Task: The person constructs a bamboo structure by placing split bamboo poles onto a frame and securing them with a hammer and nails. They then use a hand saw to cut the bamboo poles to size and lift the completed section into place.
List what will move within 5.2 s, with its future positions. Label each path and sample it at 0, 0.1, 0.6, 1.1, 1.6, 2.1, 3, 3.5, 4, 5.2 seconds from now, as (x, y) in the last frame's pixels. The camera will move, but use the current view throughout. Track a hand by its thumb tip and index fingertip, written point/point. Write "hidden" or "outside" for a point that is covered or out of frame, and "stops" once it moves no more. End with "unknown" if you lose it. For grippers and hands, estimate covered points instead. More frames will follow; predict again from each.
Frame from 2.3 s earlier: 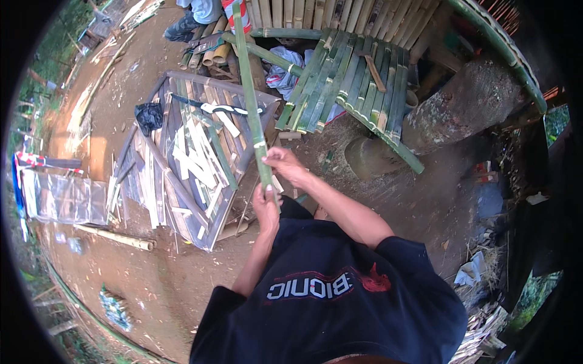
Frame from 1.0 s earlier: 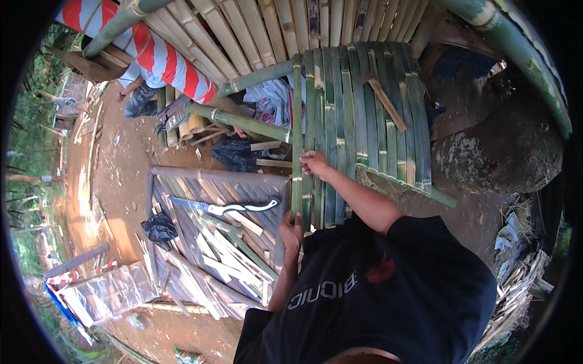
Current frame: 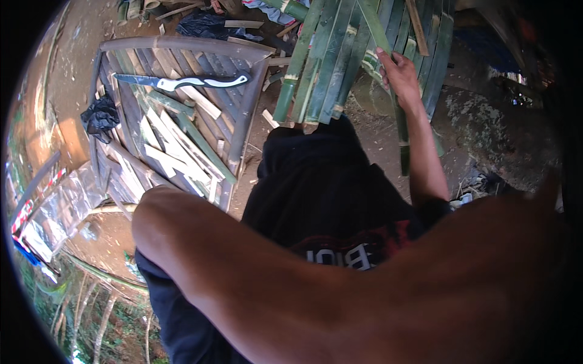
green split bamboo slat: (380, 41) (367, 32) (348, 20) (311, 13) (299, 9) (297, 10) (290, 8) (293, 9) (282, 11) (294, 7)
left hand: (423, 332)/(495, 286) (428, 337)/(500, 294) (334, 105)/(339, 81) (284, 119)/(290, 116) (273, 118)/(277, 118) (270, 117)/(274, 118) (260, 112)/(264, 117) (265, 114)/(265, 119) (262, 119)/(262, 124) (263, 114)/(262, 119)
right hand: (377, 51)/(379, 62) (371, 42)/(372, 52) (347, 22)/(344, 25) (298, 23)/(304, 19) (286, 32)/(295, 22) (287, 36)/(294, 25) (286, 38)/(291, 19) (285, 39)/(294, 18) stops

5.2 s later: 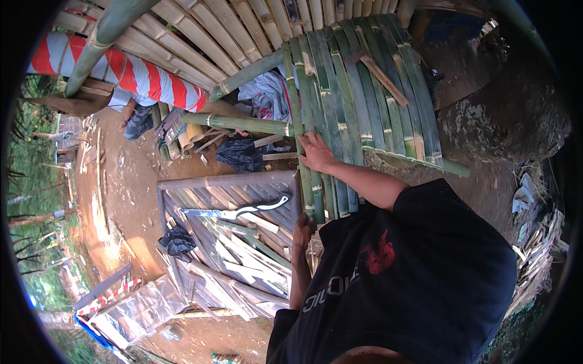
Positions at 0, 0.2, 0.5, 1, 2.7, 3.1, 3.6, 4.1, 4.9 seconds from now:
left hand: (312, 217)/(312, 222) (312, 218)/(313, 221) (312, 217)/(313, 221) (308, 220)/(309, 216) (385, 212)/(388, 210) (380, 224)/(382, 220) (382, 264)/(384, 260) (370, 282)/(369, 278) (346, 219)/(350, 215)
right hand: (303, 157)/(302, 136) (303, 157)/(303, 136) (303, 157)/(303, 135) (304, 155)/(303, 134) (449, 186)/(449, 186) (437, 192)/(437, 190) (425, 192)/(425, 190) (410, 196)/(406, 193) (356, 222)/(357, 217)

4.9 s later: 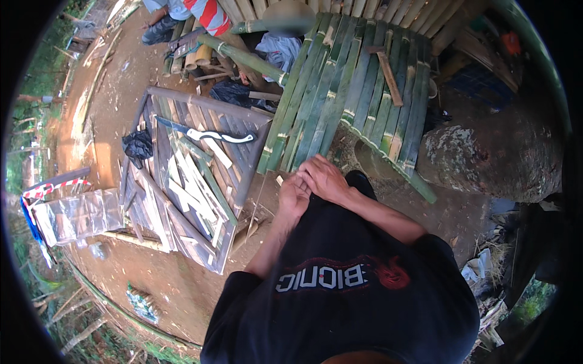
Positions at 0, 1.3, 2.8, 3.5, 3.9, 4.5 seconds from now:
wooden-handled hatchet hammer: (388, 75) (386, 68) (315, 75) (315, 79) (314, 84) (310, 83)
left hand: (296, 174)/(302, 171) (287, 142)/(287, 142) (296, 83)/(294, 80) (294, 97)/(289, 101) stops
right hand: (303, 175)/(307, 171) (386, 84)/(393, 83) (328, 94)/(333, 97) (328, 96)/(333, 102) (327, 95)/(327, 105) (325, 97)/(331, 99)

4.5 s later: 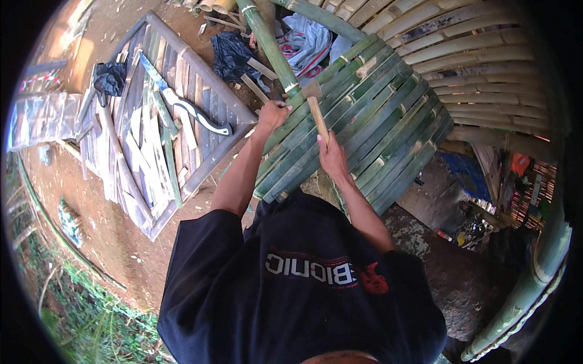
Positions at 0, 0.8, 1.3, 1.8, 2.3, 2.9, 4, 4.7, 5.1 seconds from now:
wooden-handled hatchet hammer: (317, 116) (315, 117) (324, 121) (334, 119) (317, 109) (327, 113) (389, 166) (384, 163) (382, 162)
left hand: (291, 109)/(284, 107) (291, 110)/(284, 108) (290, 109)/(284, 107) (291, 107)/(284, 107) (291, 106)/(284, 106) (272, 110)/(264, 105) (282, 197)/(283, 197) (280, 195)/(281, 195) (273, 204)/(274, 205)
right hand: (323, 137)/(327, 138) (321, 138)/(327, 138) (324, 143)/(329, 145) (325, 140)/(330, 138) (320, 134)/(326, 135) (329, 135)/(332, 142) (381, 178)/(383, 180) (376, 173)/(376, 175) (373, 172)/(373, 175)

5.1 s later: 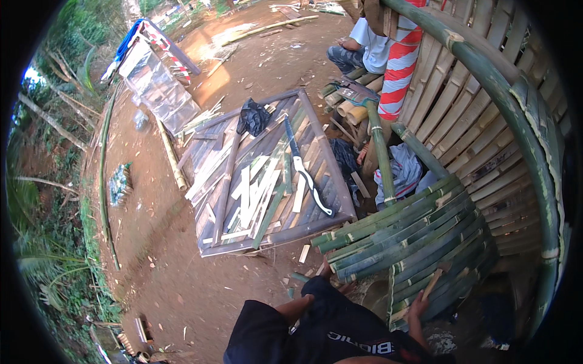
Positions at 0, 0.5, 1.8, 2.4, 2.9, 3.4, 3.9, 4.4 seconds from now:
wooden-handled hatchet hammer: (432, 284) (429, 282) (417, 255) (431, 263) (447, 233) (451, 199) stops
left hand: (328, 290)/(328, 292) (290, 302)/(290, 305) (371, 273)/(373, 273) (368, 268)/(368, 268) (425, 212)/(427, 205) (427, 205)/(431, 199) stops
right hand: (422, 291)/(421, 295) (418, 290)/(416, 294) (394, 276)/(393, 277) (417, 279)/(413, 279) (443, 244)/(451, 235) (448, 203)/(455, 198) stops

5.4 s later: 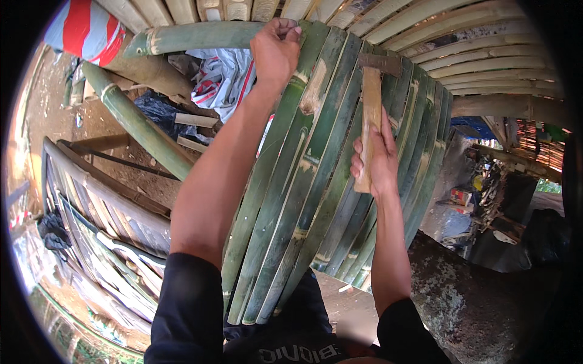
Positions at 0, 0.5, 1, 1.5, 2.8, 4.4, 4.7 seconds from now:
wooden-handled hatchet hammer: (372, 111) (361, 97) (330, 49) (361, 63) (337, 74) (327, 59) (336, 54)
left hand: (296, 29)/(293, 30) (295, 25)/(292, 22) (300, 30)/(296, 25) (288, 43)/(275, 38) (287, 54)/(287, 64) stops
right hand: (374, 129)/(380, 108) (363, 125)/(371, 102) (340, 81)/(349, 53) (358, 100)/(372, 74) (337, 92)/(349, 73) (330, 89)/(338, 65) (340, 79)/(357, 52)

